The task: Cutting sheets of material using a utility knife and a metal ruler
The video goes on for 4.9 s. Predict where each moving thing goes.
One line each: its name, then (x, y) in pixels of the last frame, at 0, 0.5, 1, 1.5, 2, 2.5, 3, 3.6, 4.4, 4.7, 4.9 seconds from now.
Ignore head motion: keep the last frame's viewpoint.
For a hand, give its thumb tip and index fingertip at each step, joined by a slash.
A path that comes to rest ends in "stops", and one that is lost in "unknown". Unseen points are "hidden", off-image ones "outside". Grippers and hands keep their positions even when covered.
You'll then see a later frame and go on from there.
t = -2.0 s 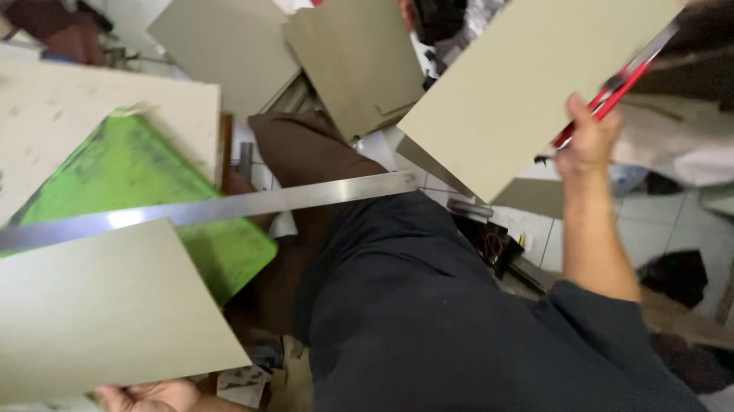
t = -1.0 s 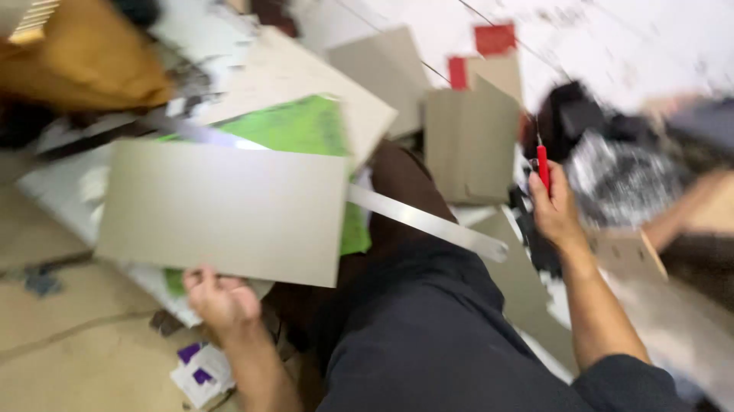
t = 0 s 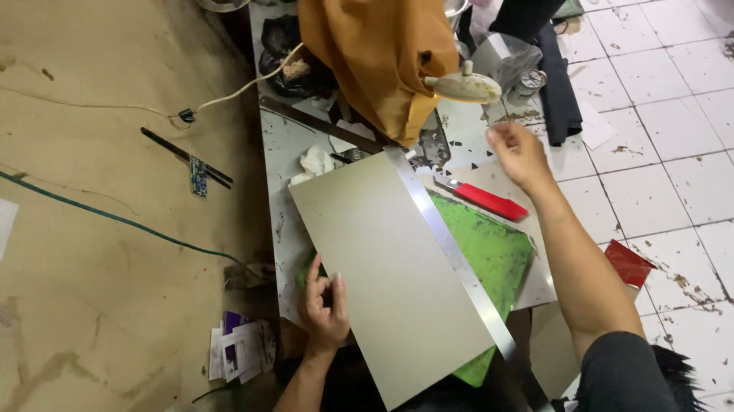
glass mug of coffee: (461, 55) (469, 57) (477, 59) (608, 170) (693, 399) outside outside outside outside (656, 369) (593, 229)
right hand: (489, 134)/(492, 130) (469, 68)/(473, 72) (495, 77)/(488, 82) (633, 202)/(635, 210) (718, 411)/outside outside outside outside outside (680, 381)/(702, 403) (611, 242)/(602, 261)

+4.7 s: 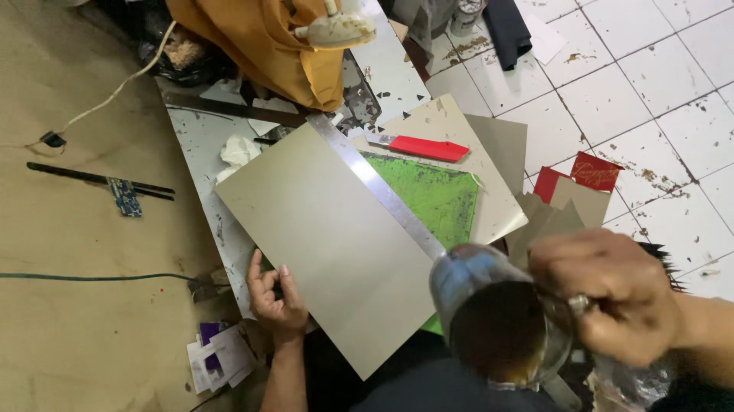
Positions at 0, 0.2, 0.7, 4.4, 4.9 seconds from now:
narrow grey cardboard sheet: (335, 246) (335, 246) (335, 246) (308, 253) (281, 274)
glass mug of coffee: (499, 315) (474, 168) (384, 12) hidden (360, 32)
large grey cardboard sheet: hidden hidden hidden (607, 270) (602, 253)
left hand: (281, 270)/(256, 252) (282, 269)/(258, 251) (280, 271)/(255, 254) (273, 264)/(275, 273) (208, 301)/(205, 296)
right hand: (567, 305)/(593, 320) (514, 171)/(510, 192) (409, 38)/(406, 51) (602, 290)/(608, 292) unknown

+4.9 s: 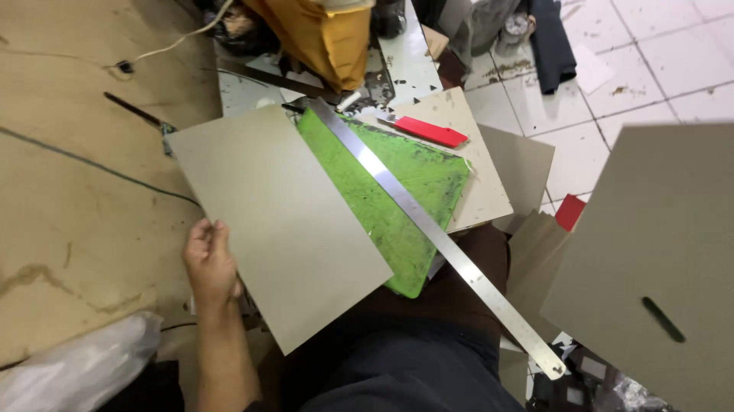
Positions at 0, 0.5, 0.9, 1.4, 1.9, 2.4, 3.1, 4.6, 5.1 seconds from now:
narrow grey cardboard sheet: (279, 223) (314, 204) (340, 206) (312, 233) (309, 239) (313, 236) (312, 224) (310, 223) (292, 232)
large grey cardboard sheet: (592, 270) (537, 179) (284, 210) (267, 209) (329, 172) (336, 180) (306, 187) (298, 195) (273, 218)
small dark blade strip: hidden (518, 299) hidden hidden hidden hidden (404, 270) (425, 260) (445, 228)
left hand: (215, 229)/(213, 225) (261, 248)/(259, 247) (307, 230)/(306, 224) (244, 189)/(203, 141) (244, 200)/(201, 150) (237, 186)/(196, 149) (207, 186)/(180, 166) (189, 194)/(161, 178) (176, 198)/(148, 178)

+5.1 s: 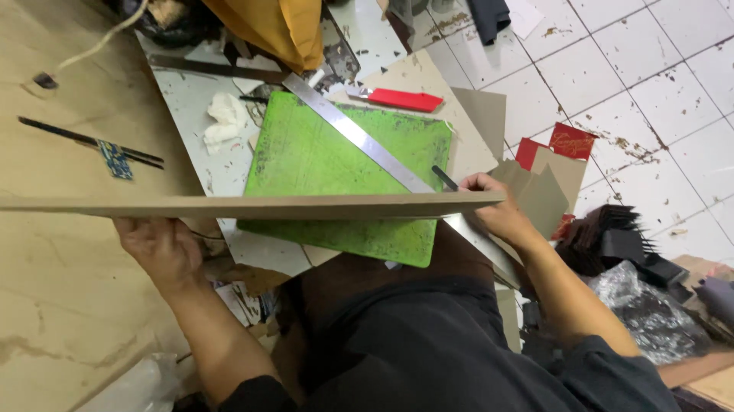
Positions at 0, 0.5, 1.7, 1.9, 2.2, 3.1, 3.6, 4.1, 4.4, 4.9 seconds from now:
narrow grey cardboard sheet: (292, 216) hidden (312, 207) (313, 207) (305, 203) (303, 226) (308, 240) (311, 228) (310, 221) (304, 207)
large grey cardboard sheet: (270, 206) (276, 226) (301, 177) (304, 176) (298, 170) (306, 166) (345, 203) (349, 191) (347, 186) (338, 178)
small dark blade strip: (445, 179) (393, 85) (348, 51) stops
left hand: (157, 205)/(119, 189) (174, 220)/(149, 223) (175, 205)/(134, 186) (176, 205)/(137, 185) (172, 199)/(142, 180) (143, 192)/(132, 177) (250, 149)/(246, 145) (263, 127)/(257, 123) (264, 123)/(260, 121) (304, 147)/(276, 102)
right hand: (464, 191)/(460, 193) (404, 98)/(404, 97) (450, 200)/(447, 193) (454, 200)/(452, 196) (442, 196)/(441, 193) (452, 241)/(456, 231) (407, 285)/(423, 293) (404, 270)/(411, 280) (405, 263)/(403, 276) (472, 253)/(487, 213)

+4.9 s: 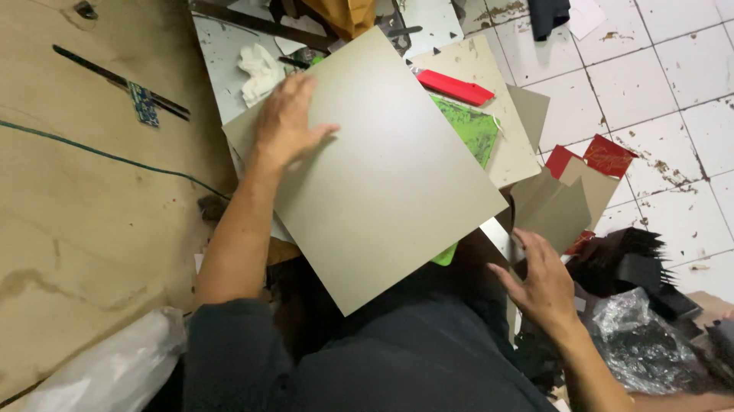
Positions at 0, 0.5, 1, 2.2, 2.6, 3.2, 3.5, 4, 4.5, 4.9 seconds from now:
long steel ruler: (495, 235) (511, 240) (615, 267) (428, 168) stops
left hand: (336, 130)/(314, 77) (360, 173)/(336, 115) (360, 170)/(336, 122) (328, 108)/(299, 87) unknown
right hand: (491, 269)/(516, 230) (546, 294)/(551, 261) (707, 399)/(717, 400) (424, 265)/(423, 247) (418, 262)/(417, 248) (413, 274)/(410, 250) (413, 275)/(406, 251) (410, 273)/(405, 249) (419, 267)/(411, 244) (421, 258)/(419, 240)

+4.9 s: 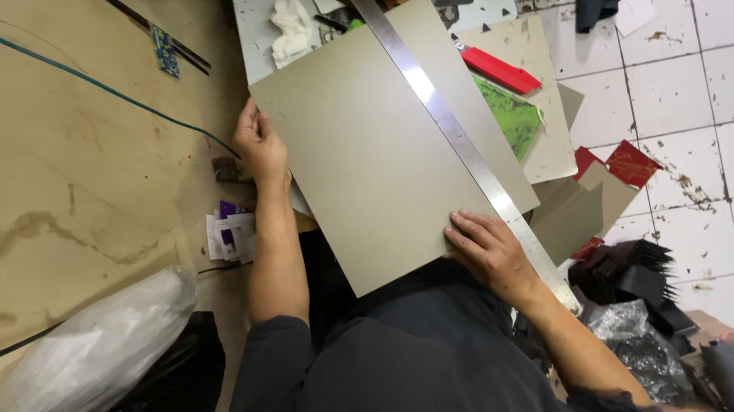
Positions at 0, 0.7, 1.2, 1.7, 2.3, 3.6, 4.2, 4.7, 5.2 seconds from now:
long steel ruler: (464, 149) (464, 149) (464, 149) (464, 149) (465, 146) (410, 136) stops
left hand: (263, 114)/(251, 99) (318, 61)/(300, 37) (326, 59)/(310, 44) (326, 51)/(318, 54) (382, 123)/(361, 57) (384, 126)/(362, 50) stops
right hand: (445, 249)/(445, 230) (443, 253)/(442, 239) (445, 256)/(442, 242) (443, 255)/(442, 241) (513, 260)/(531, 215) (464, 274)/(477, 236) stops

